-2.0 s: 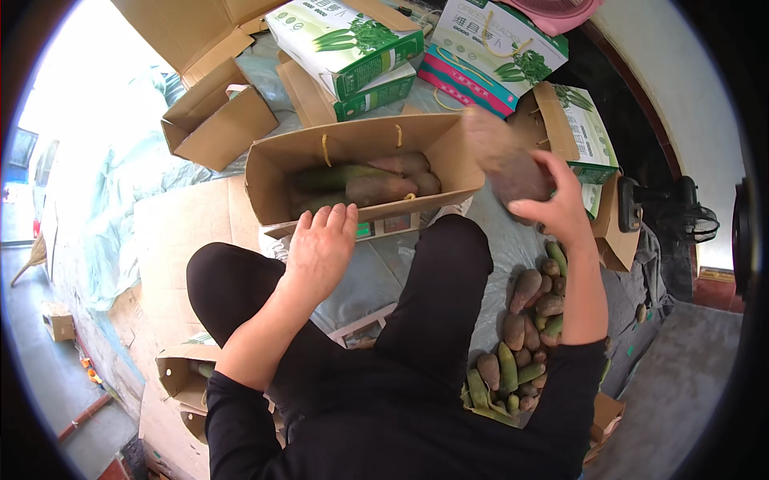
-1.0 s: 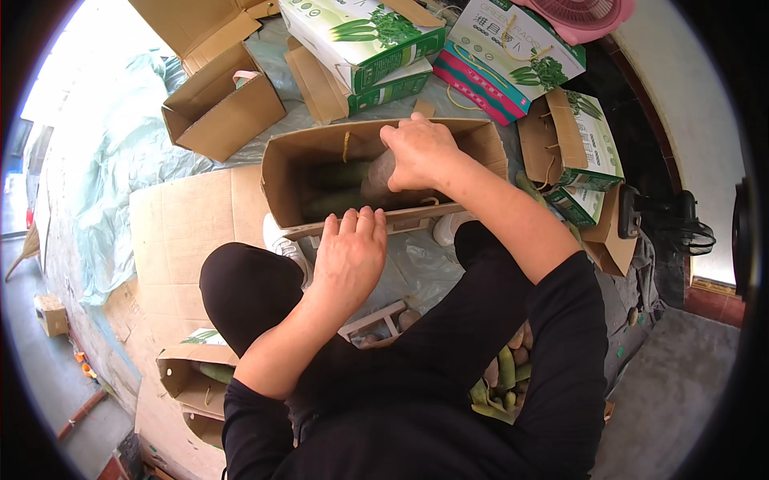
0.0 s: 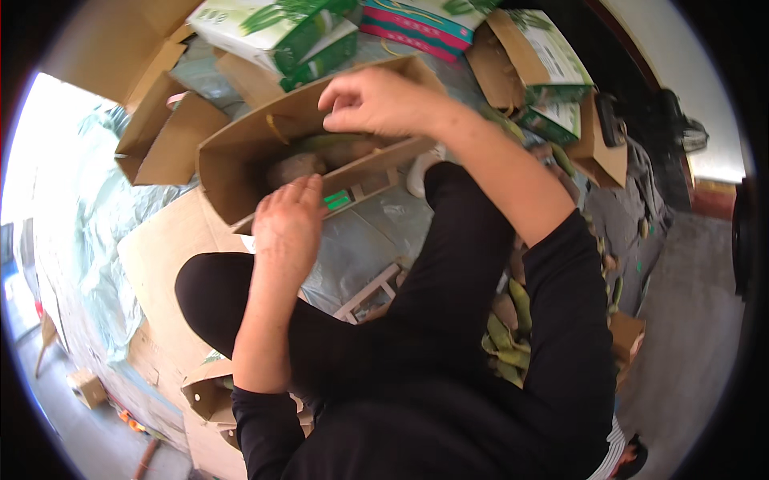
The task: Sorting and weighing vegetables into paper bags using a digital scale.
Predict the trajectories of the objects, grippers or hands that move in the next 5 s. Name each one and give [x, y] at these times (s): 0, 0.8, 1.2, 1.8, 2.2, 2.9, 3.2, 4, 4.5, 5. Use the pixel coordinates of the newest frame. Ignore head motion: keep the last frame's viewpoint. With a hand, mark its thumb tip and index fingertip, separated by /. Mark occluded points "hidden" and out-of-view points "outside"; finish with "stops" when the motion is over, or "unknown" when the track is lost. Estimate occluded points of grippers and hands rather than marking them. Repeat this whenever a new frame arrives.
green radish with thin root: hidden [527, 358] [527, 358] [527, 358] [528, 356] [544, 208] [509, 105] [354, 131] stops
left hand: [318, 211]/[314, 176] [291, 179]/[294, 157] [287, 169]/[288, 151] [288, 174]/[287, 158] [296, 180]/[293, 166] [290, 194]/[284, 182] [295, 194]/[287, 181] [285, 194]/[281, 175] [269, 175]/[267, 162] [268, 178]/[267, 168]
right hand: [331, 126]/[330, 109] [462, 300]/[464, 296] [494, 328]/[498, 323] [493, 356]/[494, 349] [501, 347]/[501, 345] [584, 214]/[573, 204] [597, 109]/[573, 93] [501, 192]/[500, 183] [480, 314]/[482, 311] [482, 326]/[481, 316]

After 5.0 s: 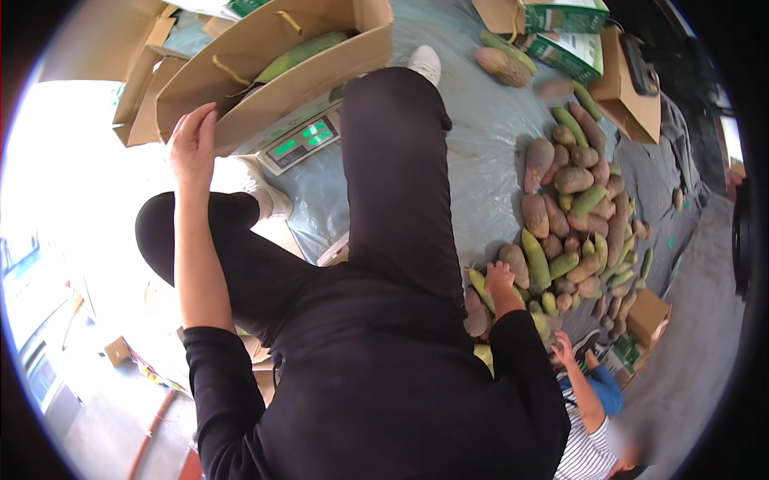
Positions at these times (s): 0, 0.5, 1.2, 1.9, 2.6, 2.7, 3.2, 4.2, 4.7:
long pale green radish: [514, 294] [507, 293] [492, 244] [277, 9] [245, 74] stops
left hand: [210, 115]/[211, 107] [217, 117]/[215, 110] [227, 125]/[226, 115] [233, 128]/[231, 116] [235, 127]/[232, 113] [236, 126]/[233, 112] [229, 121]/[228, 107] [222, 118]/[219, 104] [183, 126]/[165, 106]
right hand: [489, 281]/[490, 269] [488, 277]/[491, 269] [510, 236]/[522, 225] outside [477, 189]/[476, 190] [472, 210]/[470, 212] [482, 216]/[480, 216] [503, 103]/[501, 103] outside

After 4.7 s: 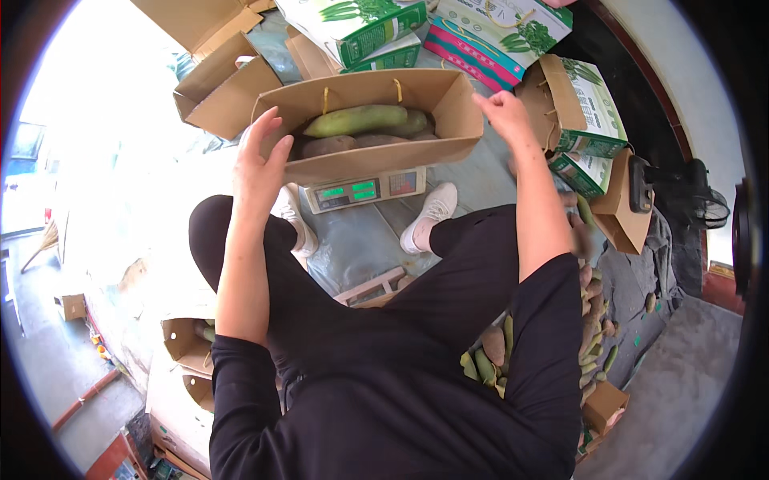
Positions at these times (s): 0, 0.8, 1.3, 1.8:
cardboard box with yellow handles: [367, 127] [364, 125] [356, 123] [241, 157]
large purple-brown radish: [328, 146] [322, 145] [304, 145] [205, 190]
green radish with thin root: [406, 122] [406, 119] [399, 115] [276, 127]
long pale green radish: [357, 120] [353, 119] [343, 120] [233, 151]
left hand: [286, 141]/[275, 112] [274, 129]/[253, 148] [265, 130]/[254, 144] [177, 190]/[177, 195]
right hand: [475, 96]/[489, 108] [463, 112]/[476, 125] [467, 100]/[476, 109] [333, 97]/[354, 97]

